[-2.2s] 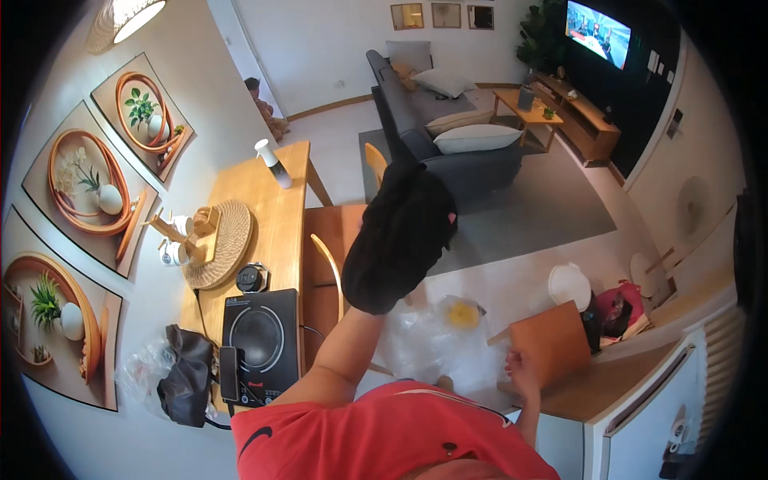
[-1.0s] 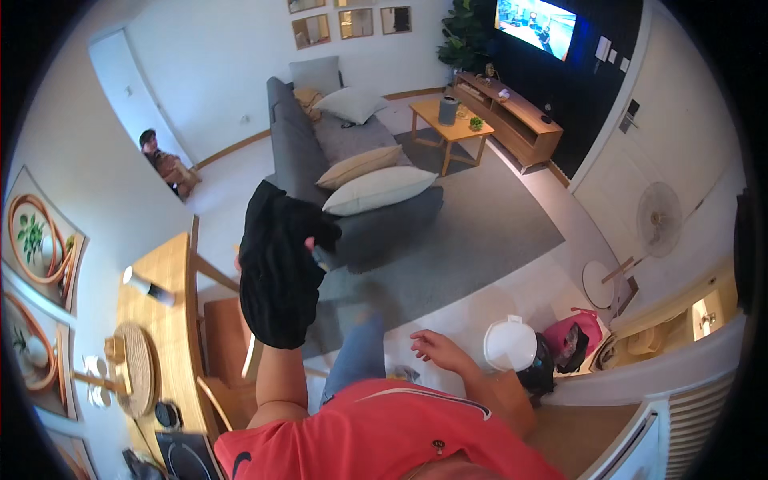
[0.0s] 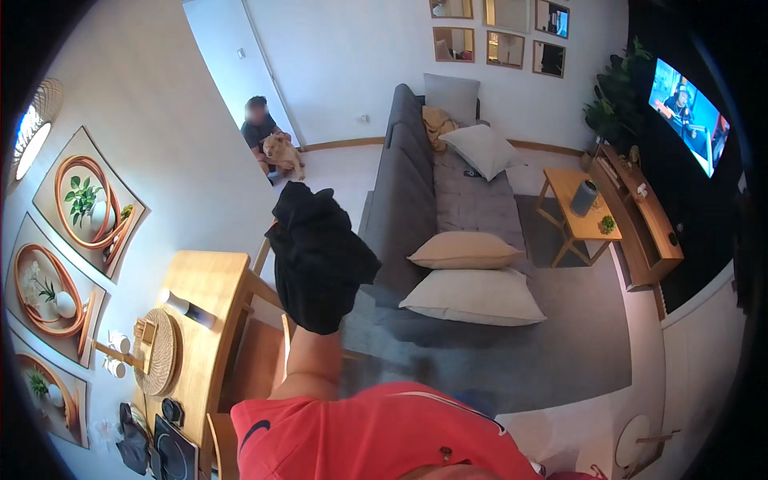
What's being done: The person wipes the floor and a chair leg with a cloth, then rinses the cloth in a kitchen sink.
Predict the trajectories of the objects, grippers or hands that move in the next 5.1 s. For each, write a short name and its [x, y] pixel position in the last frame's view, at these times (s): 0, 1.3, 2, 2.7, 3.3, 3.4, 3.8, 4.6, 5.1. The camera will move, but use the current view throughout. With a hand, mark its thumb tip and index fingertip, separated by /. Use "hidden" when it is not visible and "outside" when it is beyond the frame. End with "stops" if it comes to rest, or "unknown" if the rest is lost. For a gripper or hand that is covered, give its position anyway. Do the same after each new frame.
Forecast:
black cloth: [319, 257] [593, 284] [680, 318] [683, 344] [653, 331] [653, 332] [653, 329] [667, 317] [670, 311]
left hand: [345, 236]/[341, 228] [608, 283]/[612, 262] [725, 302]/[726, 307] [699, 336]/[697, 348] [666, 340]/[657, 350] [668, 336]/[663, 349] [714, 237]/[711, 259] [725, 209]/[719, 194] [725, 191]/[727, 181]
right hand: [504, 430]/[502, 431] [602, 338]/[594, 329] [694, 313]/[687, 298] [687, 345]/[679, 348] [657, 325]/[646, 337] [652, 329]/[639, 341] [662, 331]/[653, 344] [671, 318]/[663, 326] [675, 316]/[667, 324]

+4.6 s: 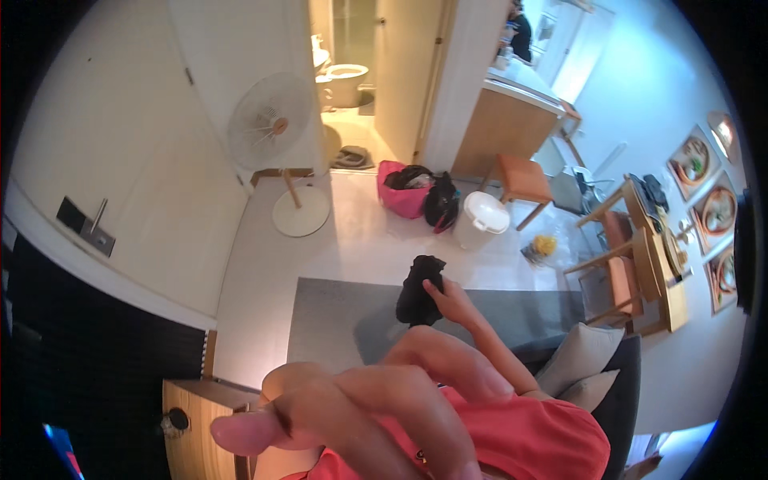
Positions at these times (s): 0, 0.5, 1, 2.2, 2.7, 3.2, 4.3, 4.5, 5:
black cloth: [419, 292] [398, 299] [459, 322] [514, 255] [350, 221] [302, 235] [370, 264] [362, 254] [340, 211]
left hand: [263, 414]/outside outside [256, 444]/[328, 479] [499, 238]/[506, 240] [312, 196]/[311, 184] [261, 237]/[262, 224] [303, 285]/[302, 274] [354, 257]/[338, 245] [327, 192]/[324, 188]
right hand: [428, 282]/[428, 283] [414, 281]/[416, 283] [464, 308]/[465, 313] [514, 256]/[511, 257] [395, 199]/[399, 194] [347, 234]/[350, 228] [412, 227]/[410, 227] [379, 240]/[371, 236] [362, 256]/[359, 230]

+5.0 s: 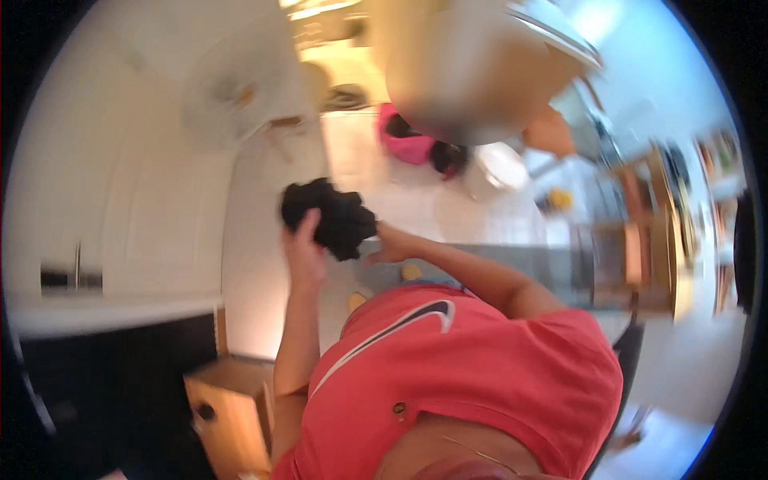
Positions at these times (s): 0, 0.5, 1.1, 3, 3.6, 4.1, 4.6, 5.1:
black cloth: [331, 217] [318, 233] [326, 234] [492, 223] [478, 238] [467, 240] [484, 285] [452, 264]
left hand: [311, 214]/[307, 198] [220, 228]/[223, 229] [274, 230]/[294, 218] [331, 295]/[326, 296] [304, 318]/[303, 314] [326, 324]/[324, 321] [334, 297]/[332, 296] [335, 296]/[335, 294]
right hand: [363, 261]/[357, 224] [387, 225]/[392, 214] [358, 250]/[355, 230] [500, 211]/[513, 194] [491, 218]/[507, 201] [477, 224]/[487, 213] [488, 286]/[495, 282] [462, 255]/[464, 243]

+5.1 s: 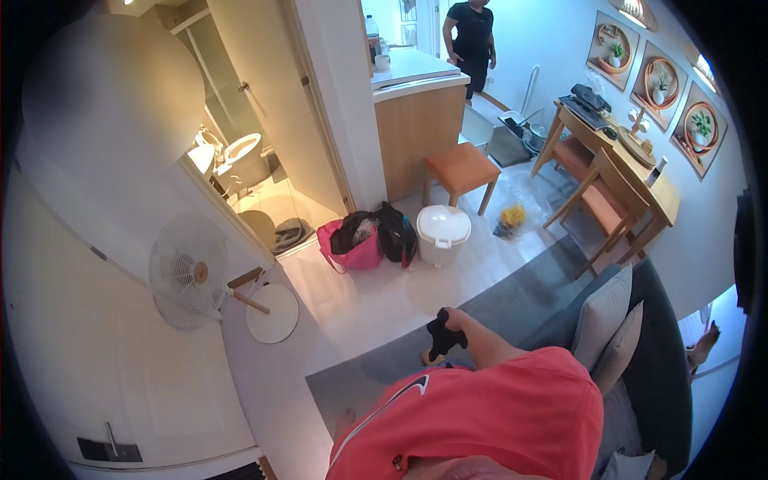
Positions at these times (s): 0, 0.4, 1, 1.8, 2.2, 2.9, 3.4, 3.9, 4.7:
black cloth: [443, 336] [451, 321] [435, 355] [404, 326] [523, 318] [545, 228] [548, 195] [531, 196] [518, 211]
left hand: [353, 410]/[353, 408] [346, 439]/[346, 438] [340, 448]/[343, 446] [301, 400]/[302, 399] [343, 381]/[344, 382] [432, 288]/[425, 291] [472, 231]/[466, 235] [514, 264]/[513, 273] [511, 312]/[505, 321]
right hand: [447, 324]/[445, 312] [452, 299]/[457, 271] [441, 342]/[441, 330] [420, 317]/[415, 309] [530, 304]/[530, 300] [544, 217]/[542, 214] [536, 194]/[530, 191] [530, 203]/[529, 204] [507, 216]/[505, 218]

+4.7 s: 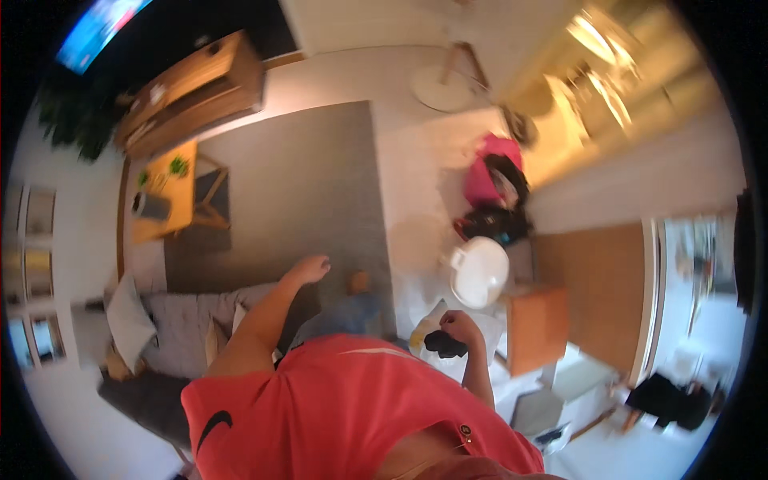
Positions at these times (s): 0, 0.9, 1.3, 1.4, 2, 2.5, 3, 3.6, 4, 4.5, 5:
black cloth: [444, 344] [329, 72] [321, 44] [319, 45] [321, 42] [244, 143] [198, 196] [142, 244] [152, 279] [200, 405] outside
clear plastic bag with yellow contents: [450, 336] [341, 119] [324, 88] [320, 87] [313, 65] [294, 77] [294, 77] hidden hidden hidden hidden
left hand: [331, 267]/[328, 261] [246, 173]/[244, 173] [232, 161]/[232, 165] [230, 158]/[230, 163] [278, 122]/[273, 132] [227, 164]/[238, 158] [185, 217]/[203, 208] [128, 262]/[139, 276] [150, 285]/[152, 295] [212, 439]/[217, 437] outside
right hand: [445, 326]/[445, 324] [327, 51]/[327, 54] [318, 28]/[320, 30] [319, 28]/[320, 30] [312, 36]/[315, 38] [222, 134]/[229, 147] [191, 183]/[182, 189] [138, 224]/[148, 227] [136, 281]/[140, 289] [176, 341]/[185, 344] [297, 408]/[281, 418]

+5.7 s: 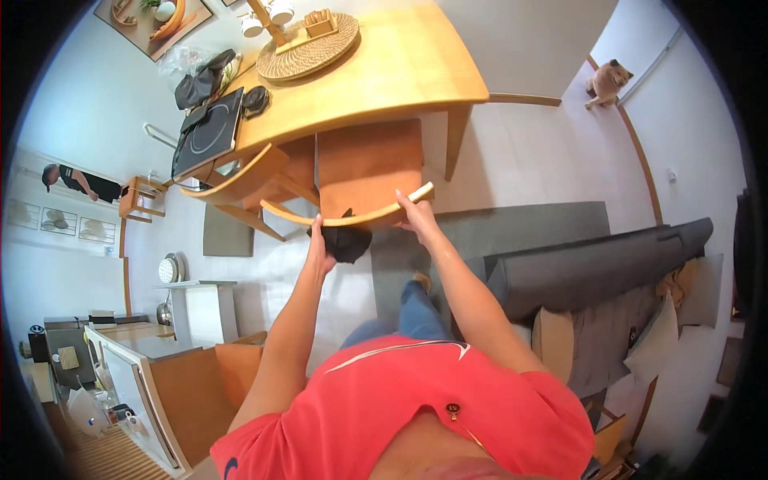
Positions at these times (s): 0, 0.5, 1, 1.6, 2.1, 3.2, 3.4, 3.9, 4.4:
black cloth: [346, 241] [357, 184] [367, 93] [581, 46] [629, 65] [629, 44] [615, 34] outside outside
wooden chair with orange seat: [367, 180] [372, 143] [423, 89] [423, 89] hidden hidden hidden hidden hidden
left hand: [318, 214]/[341, 214] [332, 165]/[349, 173] [373, 73]/[363, 91] [567, 30]/[570, 39] [622, 51]/[621, 57] [618, 33]/[620, 36] [602, 28]/[604, 32] outside outside
right hand: [398, 194]/[408, 199] [412, 138]/[416, 140] [504, 124]/[502, 128] [606, 88]/[604, 84] [642, 82]/[640, 82] [642, 50]/[641, 51] [627, 35]/[626, 36] [580, 2]/[579, 5] outside

